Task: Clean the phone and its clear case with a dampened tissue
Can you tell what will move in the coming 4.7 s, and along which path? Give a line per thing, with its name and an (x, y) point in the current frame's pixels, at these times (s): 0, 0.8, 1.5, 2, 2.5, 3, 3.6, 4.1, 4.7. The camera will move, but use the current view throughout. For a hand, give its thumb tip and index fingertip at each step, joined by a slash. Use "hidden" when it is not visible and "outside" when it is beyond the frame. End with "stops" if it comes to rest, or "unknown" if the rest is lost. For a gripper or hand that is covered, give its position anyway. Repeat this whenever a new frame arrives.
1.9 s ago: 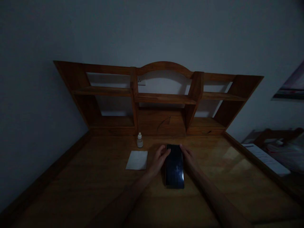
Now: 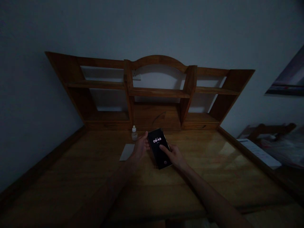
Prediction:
black smartphone: (160, 149) (161, 149) (161, 150) (161, 149) (160, 149) (158, 149) (151, 152) (155, 158) (155, 158)
clear phone case: (160, 149) (161, 150) (161, 150) (161, 150) (159, 151) (159, 153) (171, 153) (173, 155) (175, 158)
left hand: (148, 131)/(153, 136) (149, 132)/(153, 136) (152, 136)/(153, 134) (151, 133)/(154, 131) (153, 133)/(155, 135) (154, 134)/(157, 136) (148, 131)/(148, 135) (154, 139)/(155, 142) (154, 140)/(153, 142)
right hand: (161, 146)/(160, 150) (163, 146)/(162, 152) (162, 145)/(161, 150) (162, 144)/(160, 150) (167, 139)/(158, 143) (166, 141)/(161, 150) (173, 143)/(172, 148) (181, 148)/(178, 149) (177, 148)/(178, 149)

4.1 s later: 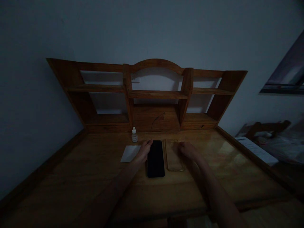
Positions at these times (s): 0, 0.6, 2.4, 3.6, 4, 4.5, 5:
clear phone case: (173, 155) (178, 159) (166, 158) stops
white tissue: (130, 153) (130, 153) (132, 153) (136, 147) (138, 145) (139, 144) (138, 140)
white dropper cap: (134, 130) (134, 130) (134, 130) (134, 130) (133, 129) (145, 114) (148, 125)
left hand: (155, 140)/(155, 142) (154, 141)/(153, 143) (137, 145)/(135, 145) unknown
right hand: (181, 148)/(178, 149) (177, 148)/(178, 149) (176, 141)/(179, 144) (130, 129)/(134, 129) (128, 127)/(134, 127) (144, 109)/(147, 112) (146, 121)/(150, 124)

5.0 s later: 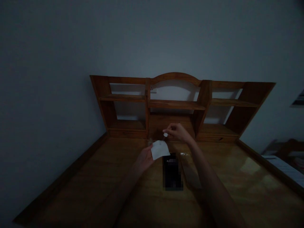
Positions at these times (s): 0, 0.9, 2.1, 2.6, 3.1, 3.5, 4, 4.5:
white tissue: (160, 149) (160, 150) (159, 151) (159, 151) (159, 151) (160, 151) (169, 154) (170, 153)
white dropper cap: (166, 134) (165, 136) (155, 132) (153, 133) (150, 138) stops
left hand: (155, 144)/(161, 143) (155, 146)/(159, 144) (154, 146)/(159, 145) (154, 145)/(158, 144) (153, 145)/(158, 144) (154, 146)/(159, 145) (165, 146)/(170, 145) (165, 146)/(171, 146)
right hand: (165, 130)/(168, 133) (163, 132)/(167, 135) (158, 131)/(156, 131) (154, 131)/(152, 130) (151, 137)/(149, 137) (166, 132)/(165, 129) (189, 147)/(188, 148) (194, 159)/(190, 156)

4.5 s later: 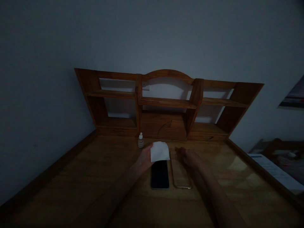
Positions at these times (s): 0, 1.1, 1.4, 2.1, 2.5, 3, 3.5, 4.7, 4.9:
clear phone case: (180, 170) (162, 169) (162, 167) (161, 165) (162, 163) (161, 161) (158, 158) (155, 154) (153, 151)
white tissue: (160, 152) (161, 155) (160, 154) (180, 141) (182, 139) (163, 147) (159, 149) (158, 151) (156, 156)
left hand: (155, 145)/(161, 144) (159, 146)/(165, 147) (158, 145)/(164, 147) (158, 147)/(162, 144) (156, 146)/(156, 138) (156, 143)/(165, 146) (152, 141)/(159, 138) (151, 139)/(159, 137) (148, 137)/(156, 134)
right hand: (184, 157)/(180, 155) (171, 149)/(167, 147) (170, 148)/(167, 145) (184, 137)/(179, 135) (182, 140)/(186, 133) (164, 156)/(158, 146) (157, 160)/(153, 146) (156, 162)/(150, 150) (156, 167)/(148, 156)

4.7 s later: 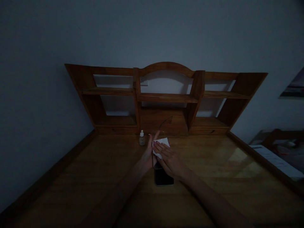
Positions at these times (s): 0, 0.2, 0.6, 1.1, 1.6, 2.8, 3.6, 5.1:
clear phone case: (159, 151) (157, 149) (157, 148) (159, 152) (153, 146) (153, 147) hidden (160, 157)
white tissue: (161, 148) (159, 153) (163, 156) (165, 145) (160, 157) (160, 157) (166, 145) (165, 145)
left hand: (153, 136)/(161, 133) (150, 135)/(157, 131) (150, 134)/(158, 131) (152, 136)/(160, 133) (143, 133)/(151, 128) (144, 135)/(151, 131) unknown
right hand: (159, 159)/(153, 147) (160, 164)/(151, 154) (168, 169)/(159, 163) (167, 158)/(159, 147) (165, 173)/(153, 162) (163, 171)/(154, 162) (166, 155)/(160, 142) (167, 156)/(161, 144)

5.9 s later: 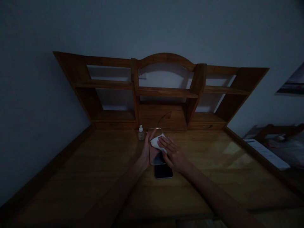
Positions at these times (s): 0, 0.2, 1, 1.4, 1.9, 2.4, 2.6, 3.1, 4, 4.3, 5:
clear phone case: (157, 147) (156, 146) (156, 146) (156, 145) (158, 149) (161, 154) (161, 153) (161, 154) (155, 147) (154, 147) (153, 145)
white tissue: (159, 142) (159, 146) (154, 155) (154, 151) (158, 146) (163, 141) (163, 140) (162, 141) (161, 157) (163, 155) (161, 146)
left hand: (150, 133)/(157, 129) (149, 133)/(156, 130) (149, 132)/(156, 130) (150, 132)/(158, 130) (154, 136)/(163, 135) (159, 137)/(168, 136) (159, 137)/(166, 135) (157, 137)/(166, 136) (149, 133)/(157, 131) (149, 133)/(156, 130) (147, 132)/(153, 127)
right hand: (165, 153)/(157, 143) (166, 158)/(157, 149) (160, 167)/(150, 158) (157, 162)/(149, 152) (158, 157)/(152, 147) (163, 149)/(158, 138) (164, 148)/(159, 136) (162, 151)/(157, 140) (167, 164)/(157, 162) (168, 163)/(160, 158) (166, 156)/(159, 147)

